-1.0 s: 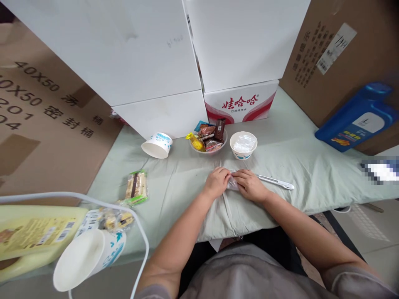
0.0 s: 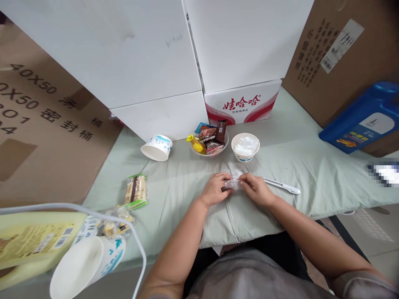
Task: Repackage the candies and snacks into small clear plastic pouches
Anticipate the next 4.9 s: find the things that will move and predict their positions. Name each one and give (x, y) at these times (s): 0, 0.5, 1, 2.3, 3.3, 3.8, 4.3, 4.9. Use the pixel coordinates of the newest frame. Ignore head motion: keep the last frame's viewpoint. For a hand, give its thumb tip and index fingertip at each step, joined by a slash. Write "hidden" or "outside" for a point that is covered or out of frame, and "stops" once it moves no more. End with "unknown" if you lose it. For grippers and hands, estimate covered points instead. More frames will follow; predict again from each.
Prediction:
green-edged cracker packet: (136, 190) (136, 190) (136, 190) (136, 190) (224, 191) (222, 192) (222, 192) (217, 189)
clear plastic wrap: (135, 189) (135, 189) (135, 189) (135, 189) (226, 189) (224, 191) (224, 190) (218, 189)
white utility knife: (282, 186) (282, 186) (282, 186) (282, 186) (270, 191) (240, 189) (259, 191) (259, 191)
left hand: (233, 191)/(233, 188) (229, 184)/(230, 181) (231, 184)/(232, 178) (178, 171)/(172, 167) (215, 177)/(215, 174) (220, 194)/(220, 186) (224, 197)/(222, 194) (210, 179)/(207, 180)
right hand: (241, 182)/(239, 181) (236, 170)/(237, 170) (238, 176)/(234, 171) (275, 192)/(272, 182) (274, 192)/(267, 187) (248, 189)/(239, 186) (230, 200)/(225, 190) (230, 198)/(225, 190)

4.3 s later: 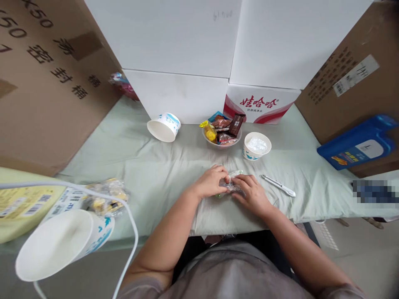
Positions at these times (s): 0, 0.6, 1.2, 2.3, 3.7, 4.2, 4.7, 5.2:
green-edged cracker packet: (229, 184) (226, 179) (229, 182) (232, 176) (249, 146) (225, 125) stops
clear plastic wrap: (231, 182) (228, 180) (234, 181) (227, 198) (232, 207) (232, 207) (228, 207) (232, 200)
left hand: (230, 188)/(228, 186) (221, 169)/(216, 169) (213, 166)/(210, 168) (227, 181)/(227, 173) (226, 181)/(224, 174) (223, 181)/(224, 174) (222, 180)/(223, 168) (206, 211)/(207, 200)
right hand: (235, 192)/(232, 182) (236, 190)/(232, 182) (266, 183)/(265, 179) (246, 198)/(247, 197) (243, 149)/(248, 139) (228, 128)/(231, 120) (230, 203)/(227, 183) (262, 225)/(251, 199)

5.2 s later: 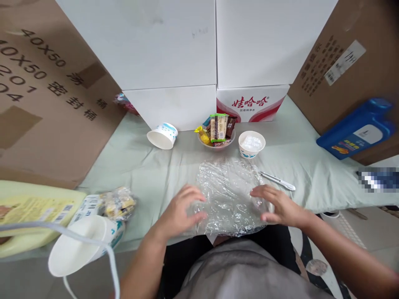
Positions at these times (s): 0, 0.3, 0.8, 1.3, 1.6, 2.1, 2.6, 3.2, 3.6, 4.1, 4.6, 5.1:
clear plastic wrap: (229, 198) (230, 200) (229, 191) (230, 192) (231, 193) (229, 194) (231, 195) (230, 198) (228, 198) (231, 191) (232, 190) (241, 195)
left hand: (204, 210)/(205, 199) (196, 229)/(202, 231) (199, 186)/(199, 188) (200, 186)/(197, 181) (199, 187)/(197, 181) (195, 190)/(197, 184) (209, 190)/(209, 185) (227, 207)/(229, 188) (200, 214)/(200, 202) (199, 198)/(201, 198) (201, 185)/(198, 180) (242, 222)/(246, 204)
right hand: (258, 219)/(248, 195) (268, 220)/(261, 220) (258, 184)/(257, 180) (260, 184)/(259, 174) (264, 188)/(253, 177) (264, 190)/(256, 175) (261, 192)/(252, 178) (241, 203)/(237, 186) (260, 217)/(255, 199) (265, 195)/(261, 195) (259, 187)/(260, 180) (255, 201)/(251, 193)

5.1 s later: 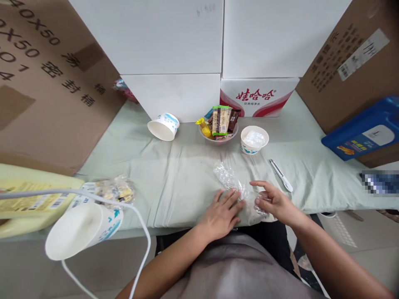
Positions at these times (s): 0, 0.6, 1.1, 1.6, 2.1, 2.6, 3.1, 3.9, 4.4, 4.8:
clear plastic wrap: (240, 191) (226, 176) (225, 175) (230, 183) (229, 184) (228, 184) (226, 176) (223, 173) hidden hidden
left hand: (240, 218)/(245, 201) (234, 212)/(237, 193) (222, 187)/(227, 183) (220, 183)/(227, 182) (218, 183)/(227, 184) (216, 183)/(226, 184) (214, 183)/(224, 183) (215, 182)/(221, 178) (217, 182)/(222, 182) (212, 180)/(217, 175)
right hand: (254, 198)/(251, 189) (225, 167)/(224, 161) (227, 168)/(224, 160) (240, 198)/(236, 188) (234, 196)/(230, 197) (231, 202)/(231, 201) (227, 168)/(227, 169) (231, 177)/(223, 171) (250, 141)/(251, 142) (253, 177)/(253, 171)

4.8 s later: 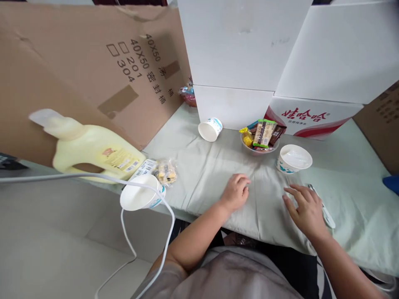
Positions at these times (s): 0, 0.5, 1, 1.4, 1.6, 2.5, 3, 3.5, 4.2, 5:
yellow and black snack packets: (166, 174) (191, 170) (217, 165) (264, 195) (265, 197) (267, 196) (270, 201) (261, 202) (280, 160) (255, 136)
clear plastic wrap: (166, 172) (164, 166) (218, 162) (265, 192) (266, 195) (269, 195) (274, 205) (266, 221) (267, 206) (273, 206)
white utility knife: (322, 208) (322, 208) (322, 208) (310, 203) (298, 196) (326, 218) stops
left hand: (244, 186)/(249, 183) (177, 179)/(179, 168) (211, 167)/(216, 164) (245, 184)/(252, 188) (247, 185)/(253, 187) (248, 189)/(253, 194) (248, 191)/(254, 196) (254, 212)/(263, 185) (253, 211)/(259, 194) (254, 208)/(256, 196)
right hand: (288, 196)/(288, 190) (298, 210)/(301, 199) (297, 209)/(301, 199) (309, 207)/(306, 199) (296, 202)/(288, 192) (282, 203)/(279, 194) (277, 234)/(270, 227) (263, 216)/(261, 190) (274, 159)/(282, 155) (256, 128)/(268, 126)

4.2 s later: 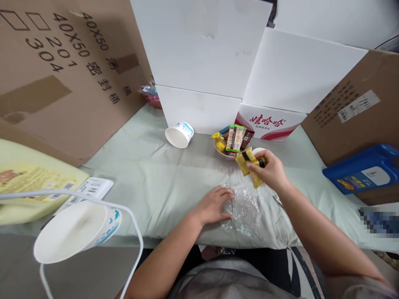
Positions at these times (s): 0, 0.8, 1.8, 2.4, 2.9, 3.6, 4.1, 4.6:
yellow and black snack packets: (251, 164) (227, 141) (229, 138) stops
clear plastic wrap: (243, 212) (249, 210) (246, 208) (229, 203) (234, 204) (234, 205) (233, 214) (234, 208)
left hand: (231, 218)/(235, 199) (231, 215)/(232, 202) (230, 213)/(231, 203) (209, 202)/(210, 190) (221, 222)/(223, 194) (202, 231)/(205, 234) (204, 215)/(203, 216) (206, 201)/(203, 201)
right hand: (246, 164)/(253, 159) (228, 134)/(238, 131) (239, 128)/(245, 127) (253, 235)/(248, 208) (242, 210)/(249, 185) (255, 247)/(254, 226) (258, 228)/(257, 214) (264, 223)/(268, 201)

